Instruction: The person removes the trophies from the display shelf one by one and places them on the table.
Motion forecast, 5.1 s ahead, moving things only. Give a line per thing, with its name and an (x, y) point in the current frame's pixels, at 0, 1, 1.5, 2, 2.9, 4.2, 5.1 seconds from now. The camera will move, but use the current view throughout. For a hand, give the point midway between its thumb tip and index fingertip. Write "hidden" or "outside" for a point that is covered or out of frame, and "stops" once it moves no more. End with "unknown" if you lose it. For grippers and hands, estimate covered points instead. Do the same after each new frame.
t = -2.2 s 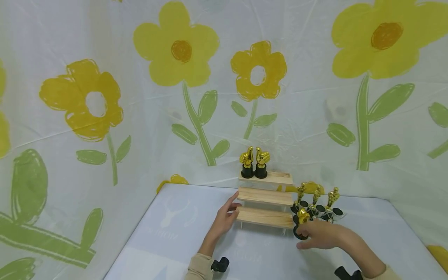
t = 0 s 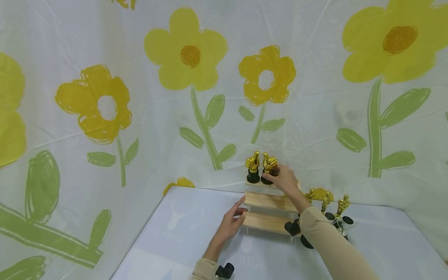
gold thumbs-up trophy with black base: (269, 170) (271, 173) (274, 184) (288, 213) (332, 244) (331, 238) (334, 233)
right hand: (265, 176) (268, 179) (271, 190) (283, 219) (326, 248) (328, 242) (313, 269)

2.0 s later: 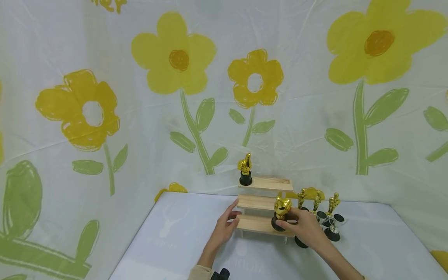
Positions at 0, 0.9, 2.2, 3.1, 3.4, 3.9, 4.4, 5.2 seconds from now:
gold thumbs-up trophy with black base: (281, 213) (325, 242) (323, 236) (326, 231) stops
right hand: (277, 219) (320, 246) (321, 241) (307, 268) (287, 247) (262, 198) (247, 174) (244, 174)

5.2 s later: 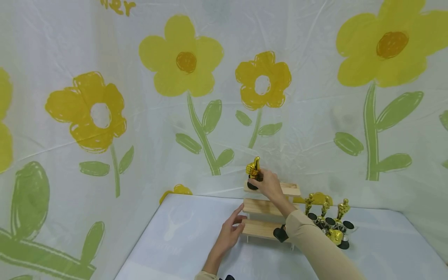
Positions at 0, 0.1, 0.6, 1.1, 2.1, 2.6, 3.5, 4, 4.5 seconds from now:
gold thumbs-up trophy with black base: (253, 174) (253, 174) (254, 175) (254, 175) (256, 184) (261, 206) (301, 248) (325, 260) (347, 261)
right hand: (250, 178) (250, 178) (251, 179) (251, 179) (252, 189) (257, 212) (298, 252) (321, 263) (346, 263)

